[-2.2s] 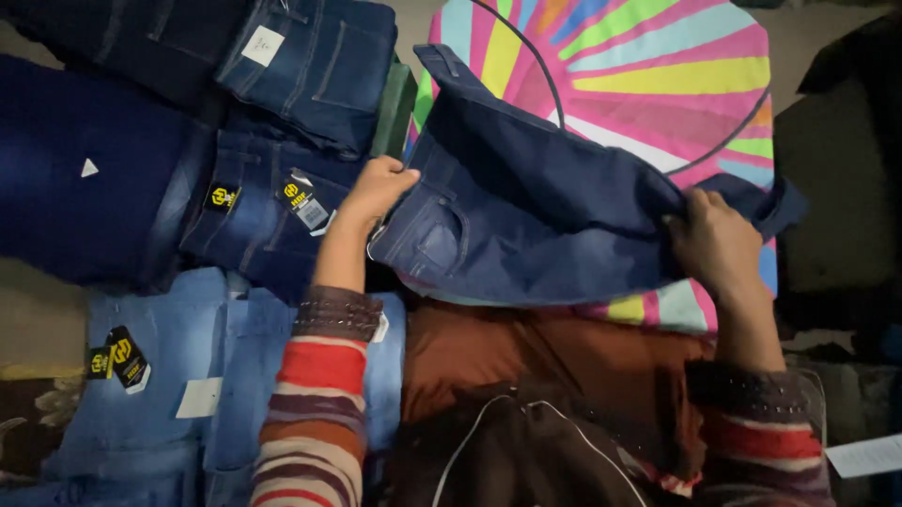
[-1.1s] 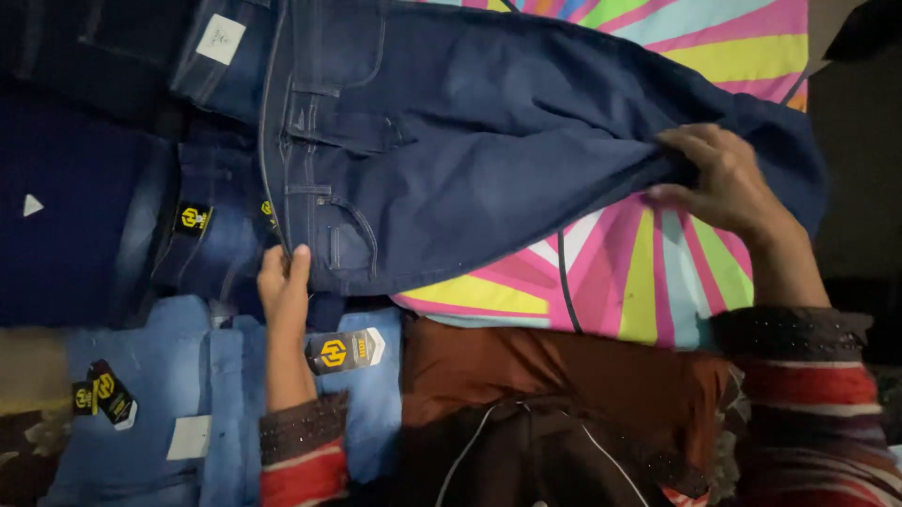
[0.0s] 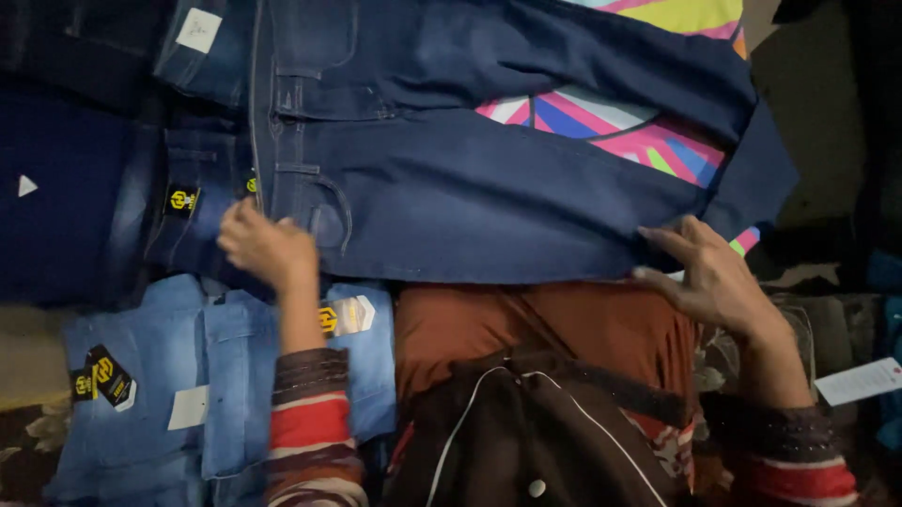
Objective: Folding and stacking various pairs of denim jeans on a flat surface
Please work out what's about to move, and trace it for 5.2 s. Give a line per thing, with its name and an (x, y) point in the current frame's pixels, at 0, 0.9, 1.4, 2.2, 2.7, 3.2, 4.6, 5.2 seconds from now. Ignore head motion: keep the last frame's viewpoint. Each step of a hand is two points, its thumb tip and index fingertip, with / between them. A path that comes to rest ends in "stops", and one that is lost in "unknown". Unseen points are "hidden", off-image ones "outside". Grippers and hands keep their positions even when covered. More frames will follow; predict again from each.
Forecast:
dark navy denim jeans: (472, 148) (483, 143) (493, 145) (489, 132) (495, 119) (499, 117) (510, 139) (540, 121)
left hand: (283, 223)/(252, 203) (450, 216)/(428, 174) (379, 189)/(356, 162) (435, 173)/(414, 139) (436, 170)/(415, 132) (434, 164)/(418, 131) (426, 173)/(414, 151) (431, 83)/(408, 50)
right hand: (638, 276)/(645, 232) (589, 115)/(602, 128) (522, 166)/(526, 122) (615, 64)/(623, 45) outside (588, 52)/(588, 48) (543, 135)/(560, 133) (443, 109)/(448, 74)

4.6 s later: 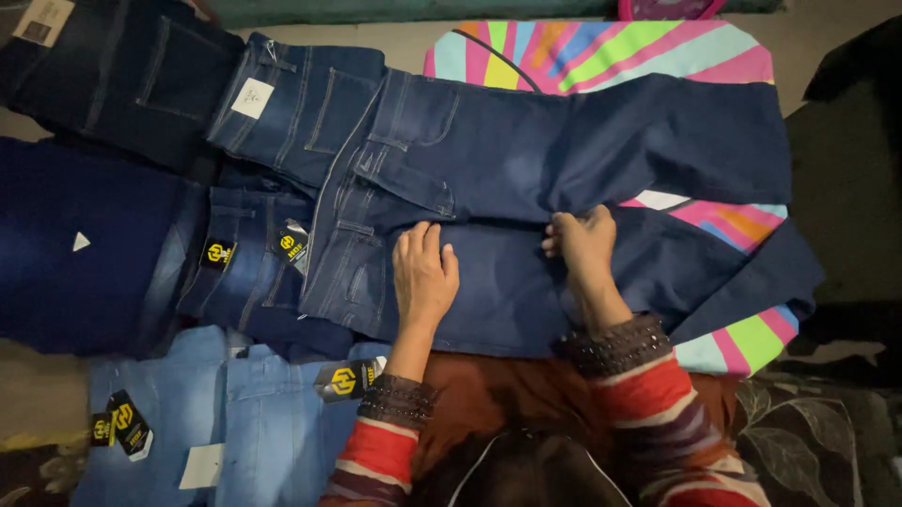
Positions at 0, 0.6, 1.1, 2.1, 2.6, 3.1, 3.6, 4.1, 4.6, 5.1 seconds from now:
dark navy denim jeans: (528, 218) (557, 204) (540, 217) (493, 201) (506, 196) (516, 189) (517, 178) (531, 189) stops
left hand: (449, 247)/(438, 226) (457, 166)/(437, 136) (385, 132)/(348, 106) (289, 118)/(255, 86) (499, 127)/(479, 89) (490, 138)/(510, 123) (448, 141)/(458, 135) (517, 137)/(505, 101) (526, 135)/(520, 104) (489, 230)/(477, 191)
right hand: (559, 215)/(575, 214) (468, 191)/(474, 160) (591, 143)/(620, 106) (506, 97)/(531, 37) (623, 61)/(651, 15) (739, 144)/(753, 103) (727, 167)/(726, 159) (541, 139)/(541, 99) (674, 145)/(703, 113) (577, 230)/(594, 187)

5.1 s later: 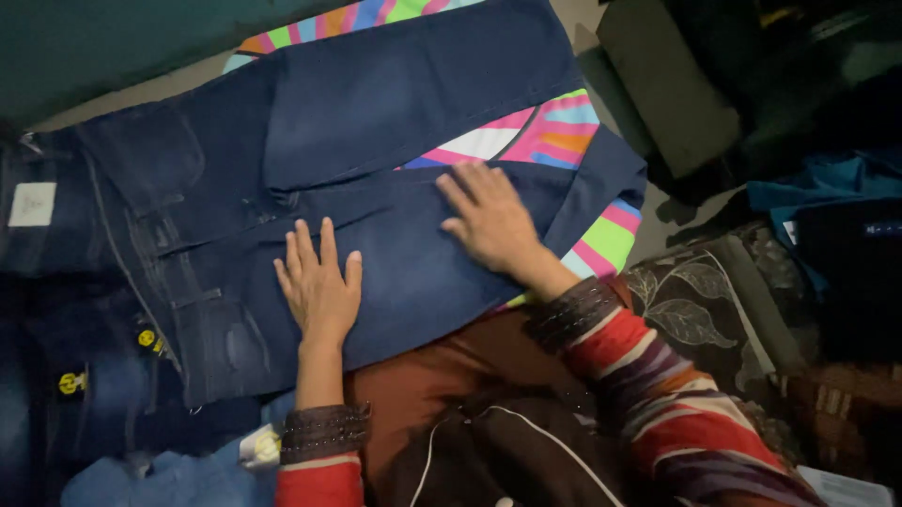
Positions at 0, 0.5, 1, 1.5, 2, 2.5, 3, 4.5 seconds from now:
dark navy denim jeans: (381, 197) (364, 203) (366, 206) (349, 212) (342, 195) (339, 245) (357, 236) (357, 240)
left hand: (355, 258)/(325, 223) (411, 300)/(372, 263) (436, 300)/(437, 274) (420, 311)/(439, 265) (288, 264)/(274, 198) (277, 369)/(261, 327) (368, 267)/(341, 238) (261, 163)/(271, 147)
right hand: (440, 224)/(438, 176) (483, 248)/(485, 206) (571, 235)/(567, 232) (596, 238)/(606, 216) (590, 94)/(585, 105) (563, 255)/(566, 243) (407, 313)/(394, 271) (468, 111)/(457, 72)

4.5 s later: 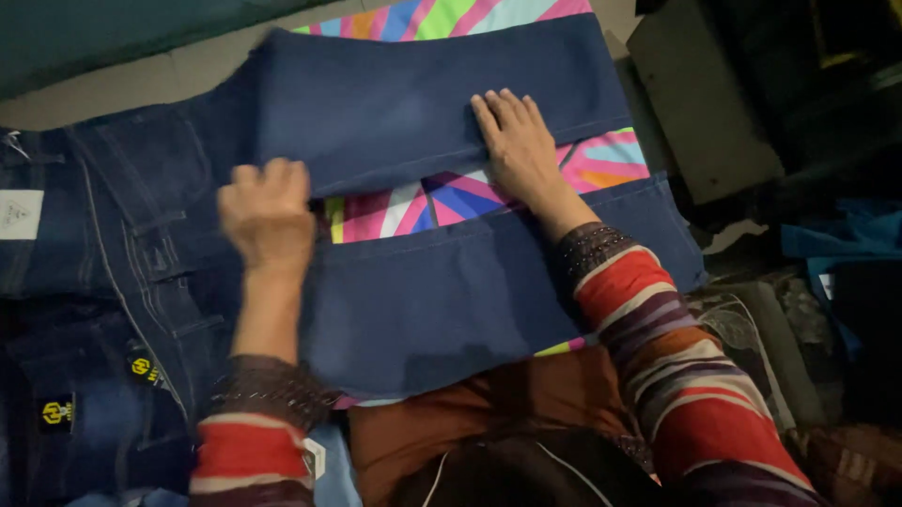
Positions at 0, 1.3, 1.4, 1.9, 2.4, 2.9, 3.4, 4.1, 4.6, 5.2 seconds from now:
dark navy denim jeans: (374, 261) (384, 260) (380, 273) (353, 291) (357, 268) (384, 272) (390, 269) (381, 275) (381, 279) (388, 275)
left hand: (281, 184)/(291, 168) (314, 153)/(303, 128) (311, 138)/(294, 94) (70, 203)/(68, 186) (162, 322)/(126, 295) (236, 383)/(242, 354) (252, 389)/(260, 370) (273, 387)/(281, 359) (389, 295)/(368, 260) (388, 294)/(368, 261)
right hand: (487, 133)/(478, 95) (523, 122)/(543, 76) (472, 145)/(481, 93) (561, 69)/(549, 53) (681, 78)/(687, 65) (675, 230)/(666, 221) (666, 238)/(663, 226) (660, 197)/(661, 189) (647, 188)/(665, 196) (446, 241)/(443, 199)

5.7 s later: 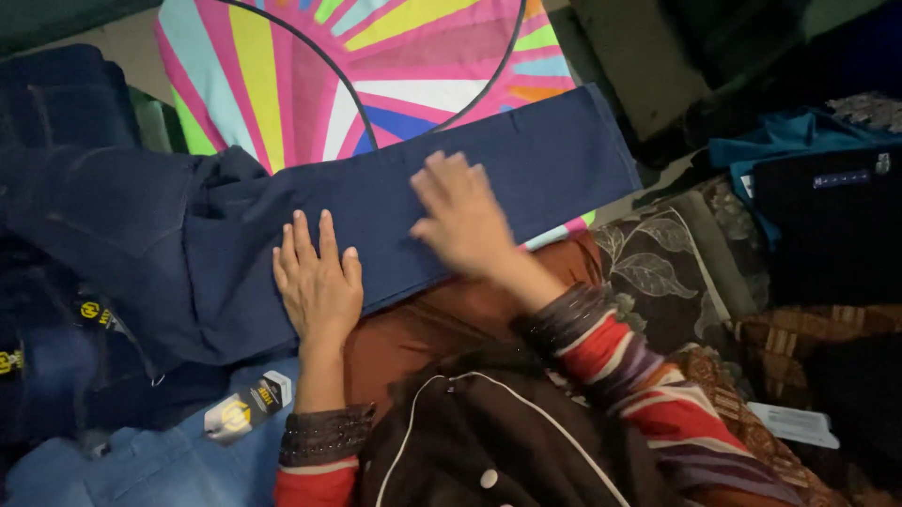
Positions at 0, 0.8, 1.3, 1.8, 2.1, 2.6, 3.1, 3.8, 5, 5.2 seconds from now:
dark navy denim jeans: (352, 225) (350, 234) (340, 235) (334, 240) (343, 249) (321, 255) (331, 218) (369, 219) (370, 215) (383, 219)
left hand: (352, 251)/(325, 215) (355, 255)/(328, 219) (353, 256)/(327, 220) (350, 262)/(323, 226) (359, 268)/(326, 235) (351, 317)/(348, 284) (386, 301)/(361, 255) (272, 316)/(259, 285) (276, 178)/(249, 142) (297, 152)/(282, 120)
right hand: (413, 228)/(417, 175) (523, 187)/(531, 144) (596, 144)/(613, 152) (616, 144)/(638, 146) (616, 148)/(648, 148) (449, 311)/(430, 256) (566, 86)/(575, 68) (587, 161)/(570, 140) (568, 95)/(551, 79) (530, 63)/(536, 65)

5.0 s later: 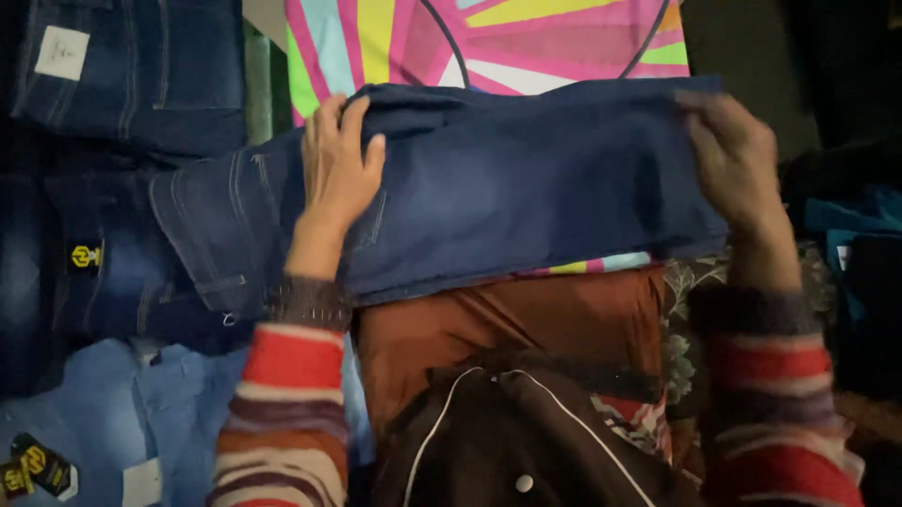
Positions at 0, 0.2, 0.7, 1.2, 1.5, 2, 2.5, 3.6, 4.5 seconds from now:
dark navy denim jeans: (458, 197) (463, 204) (460, 188) (482, 196) (466, 193) (443, 188) (432, 197) (458, 188) (484, 184)
left hand: (378, 140)/(365, 100) (402, 119)/(395, 85) (343, 82)/(356, 45) (463, 145)/(432, 100) (419, 138)/(384, 96) (351, 275)/(324, 234) (267, 293)/(275, 288) (310, 200)/(283, 165) (219, 189)/(224, 199)
right hand: (695, 123)/(681, 103) (654, 82)/(656, 85) (689, 57)/(709, 80) (530, 174)/(537, 124) (553, 161)/(579, 119) (503, 201)/(505, 158) (442, 259)/(437, 250) (413, 243)/(409, 197) (389, 105)/(393, 70)

